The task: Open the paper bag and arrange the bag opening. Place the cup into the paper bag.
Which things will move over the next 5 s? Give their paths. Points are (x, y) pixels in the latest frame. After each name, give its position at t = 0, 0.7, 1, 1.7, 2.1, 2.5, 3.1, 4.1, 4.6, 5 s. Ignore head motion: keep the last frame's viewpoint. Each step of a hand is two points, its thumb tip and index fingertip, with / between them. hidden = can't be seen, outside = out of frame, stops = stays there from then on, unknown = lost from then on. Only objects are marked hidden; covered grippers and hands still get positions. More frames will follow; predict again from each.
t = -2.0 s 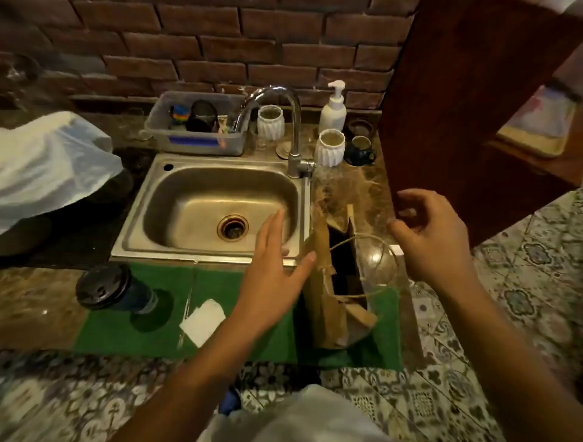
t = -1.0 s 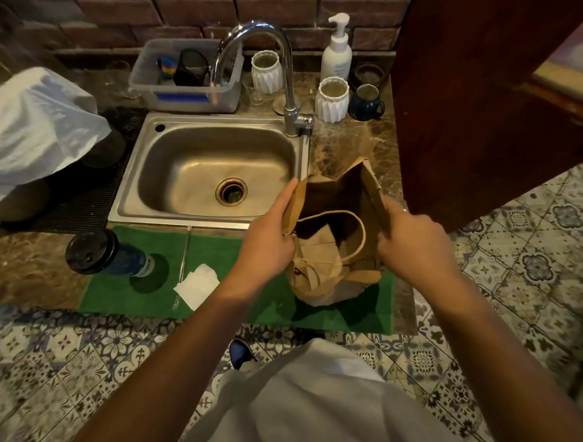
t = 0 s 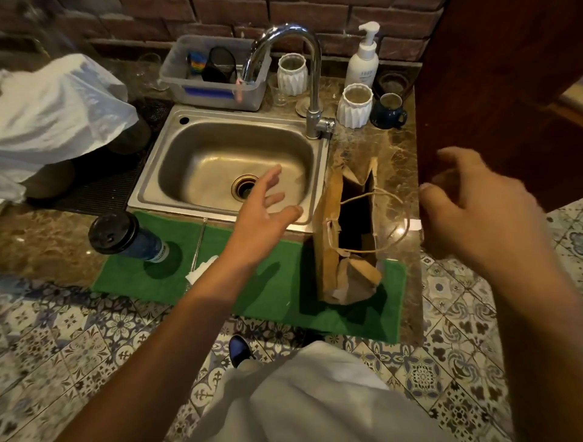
brown paper bag: (349, 239) (349, 239) (349, 239) (349, 239) (349, 239) (349, 239) (349, 239) (349, 254) stops
blue cup with black lid: (128, 239) (128, 239) (128, 239) (129, 230) (106, 200) (134, 173) (302, 178) (406, 150) (393, 196) (369, 236)
left hand: (298, 207)/(281, 163) (102, 247)/(30, 209) (89, 256)/(35, 217) (116, 248)/(99, 211) (89, 223)/(70, 173) (112, 205)/(96, 138) (279, 220)/(272, 112) (334, 219)/(339, 212) (317, 213)/(322, 215) (298, 214)/(301, 210)
right hand: (420, 181)/(441, 144) (126, 218)/(138, 156) (86, 243)/(98, 183) (93, 243)/(113, 199) (70, 221)/(92, 163) (89, 202)/(122, 128) (284, 176)/(309, 118) (442, 135)/(459, 109) (380, 215)/(409, 149) (363, 265)/(356, 194)

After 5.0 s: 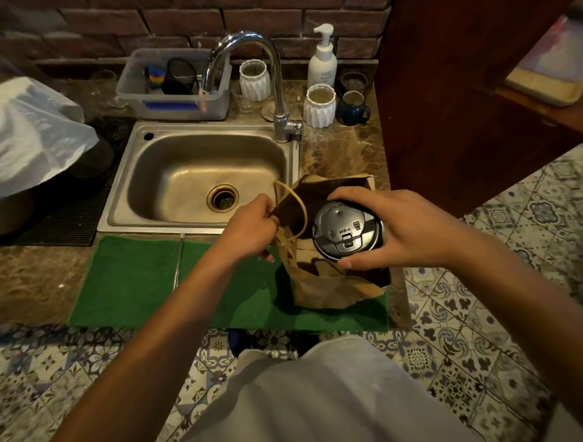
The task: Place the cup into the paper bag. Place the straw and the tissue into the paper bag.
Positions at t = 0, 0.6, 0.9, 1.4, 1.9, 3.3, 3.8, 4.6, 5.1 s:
brown paper bag: (332, 255) (329, 256) (324, 251) (333, 244) (322, 238) (331, 241) stops
blue cup with black lid: (346, 231) (328, 234) (319, 228) (321, 229) (325, 214) stops
wrapped straw: (178, 267) (178, 267) (178, 267) (178, 267) (178, 267) (179, 273) (198, 270) (211, 183) (317, 134)
white tissue: (187, 292) (187, 292) (187, 292) (187, 292) (187, 292) (193, 293) (204, 276) (172, 178) (302, 150)
left hand: (275, 218)/(278, 214) (275, 214)/(288, 216) (275, 214)/(289, 217) (279, 209)/(291, 212) (294, 207)/(292, 185) (170, 304)/(162, 285) (172, 294)/(172, 294) (191, 236)/(190, 234) (304, 217)/(303, 216)
right hand: (344, 261)/(328, 192) (342, 250)/(305, 206) (333, 235)/(298, 203) (329, 221)/(302, 192) (333, 152)/(325, 133) (196, 299)/(217, 282) (217, 278)/(220, 276) (178, 199)/(195, 190) (306, 167)/(303, 168)

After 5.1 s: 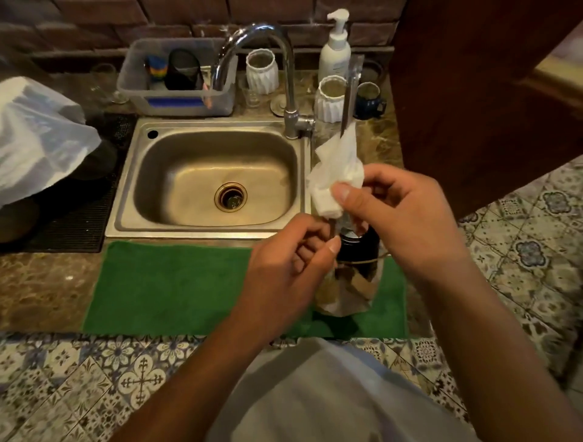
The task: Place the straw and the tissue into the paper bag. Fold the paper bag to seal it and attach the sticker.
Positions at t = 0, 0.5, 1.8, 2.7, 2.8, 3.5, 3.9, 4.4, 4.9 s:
brown paper bag: (353, 269) (350, 250) (339, 250) (342, 250) (341, 251) (348, 252) (339, 246) (328, 244) (330, 250)
wrapped straw: (345, 146) (522, 139) hidden hidden hidden hidden hidden hidden hidden
white tissue: (336, 173) (505, 132) (354, 227) (341, 260) (341, 264) (346, 272) hidden hidden hidden
left hand: (335, 241)/(333, 240) (335, 239)/(308, 199) (286, 228)/(297, 207) (294, 236)/(302, 206) (295, 236)/(301, 205) (315, 234)/(318, 207) (341, 264)/(326, 222) (290, 240)/(307, 209) (290, 242)/(314, 213)
right hand: (338, 189)/(334, 189) (481, 145)/(475, 145) (367, 231)/(353, 202) (357, 247)/(356, 257) (354, 246)/(343, 234) (376, 242)/(383, 261) (344, 237)/(342, 256) (391, 231)/(372, 226) (331, 225)/(333, 215)

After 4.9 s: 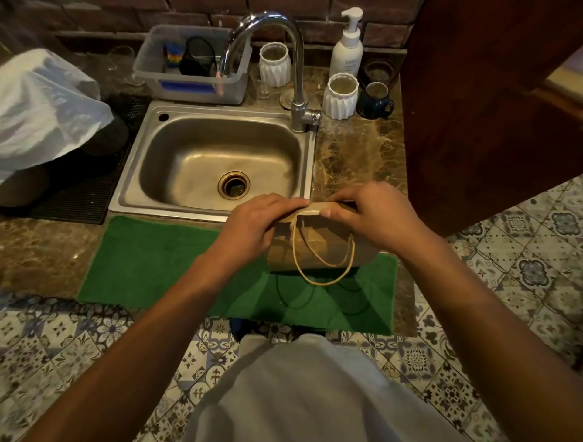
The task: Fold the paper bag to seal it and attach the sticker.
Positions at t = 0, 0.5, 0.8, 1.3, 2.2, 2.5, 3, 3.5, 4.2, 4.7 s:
brown paper bag: (321, 239) (321, 242) (324, 244) (317, 255) (329, 246) (327, 237) (329, 231) (327, 236) (326, 237) (321, 249)
white square sticker: (406, 214) (406, 214) (406, 214) (406, 214) (406, 214) (406, 214) (404, 214) (402, 214) (367, 129) (331, 167)
left hand: (281, 225)/(306, 198) (306, 222)/(304, 201) (306, 224)/(303, 231) (290, 230)/(292, 233) (295, 216)/(296, 227) (292, 208)/(292, 217) (294, 204)/(291, 217) (287, 212)/(291, 222) (283, 218)/(287, 217) (288, 230)/(292, 230)
right hand: (322, 210)/(326, 202) (325, 219)/(332, 214) (344, 231)/(349, 223) (353, 238)/(355, 228) (384, 218)/(387, 212) (413, 201)/(420, 199) (409, 217)/(410, 224) (412, 213)/(409, 222) (360, 181)/(370, 143) (348, 200)/(342, 171)

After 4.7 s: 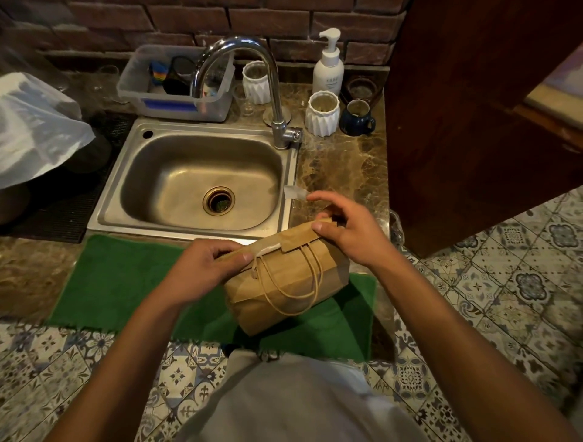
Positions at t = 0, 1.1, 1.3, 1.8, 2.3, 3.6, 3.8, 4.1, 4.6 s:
white square sticker: (295, 192) (277, 275) (275, 282) (275, 289) (277, 285) (274, 284) (276, 278) (278, 278) (272, 285)
left hand: (251, 257)/(256, 256) (268, 293)/(270, 296) (269, 299)/(274, 297) (276, 304)/(280, 299) (269, 278)/(275, 292) (271, 273)/(269, 291) (269, 267)/(270, 283) (272, 268)/(270, 285) (270, 272)/(265, 289)
right hand: (315, 225)/(307, 196) (286, 277)/(289, 279) (283, 286)/(287, 285) (276, 288)/(290, 294) (269, 282)/(291, 289) (257, 307)/(281, 267) (252, 313)/(273, 275) (244, 320)/(278, 281) (249, 317)/(280, 271)

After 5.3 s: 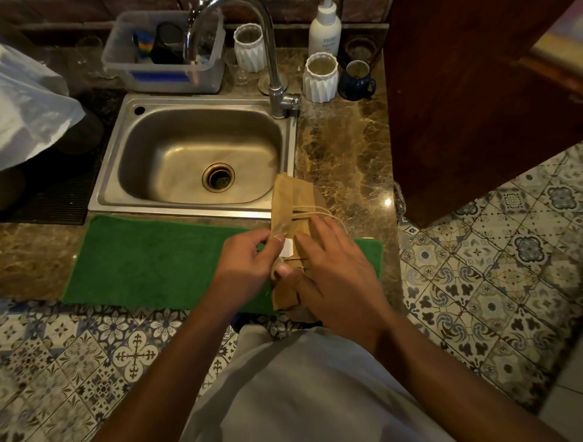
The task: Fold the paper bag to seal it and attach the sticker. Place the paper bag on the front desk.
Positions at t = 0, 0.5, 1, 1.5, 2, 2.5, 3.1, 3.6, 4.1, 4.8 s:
brown paper bag: (297, 242) (284, 271) (281, 268) (282, 262) (285, 253) (281, 245) (262, 253) (171, 280) (160, 341) outside
white square sticker: (286, 248) (274, 260) (270, 253) (264, 248) (269, 232) (266, 221) (250, 224) (166, 248) (169, 314) outside
left hand: (282, 234)/(286, 254) (285, 246)/(274, 246) (270, 260)/(263, 248) (257, 256)/(259, 244) (224, 239)/(232, 227) (215, 225)/(211, 194) (189, 225)/(180, 193) (106, 241)/(110, 216) (141, 285)/(149, 283) (334, 441)/outside
right hand: (283, 261)/(296, 235) (284, 246)/(279, 226) (277, 248)/(285, 233) (299, 239)/(303, 224) (332, 222)/(329, 215) (331, 211)/(331, 199) (324, 218)/(328, 186) (242, 251)/(240, 233) (226, 317)/(238, 300) outside

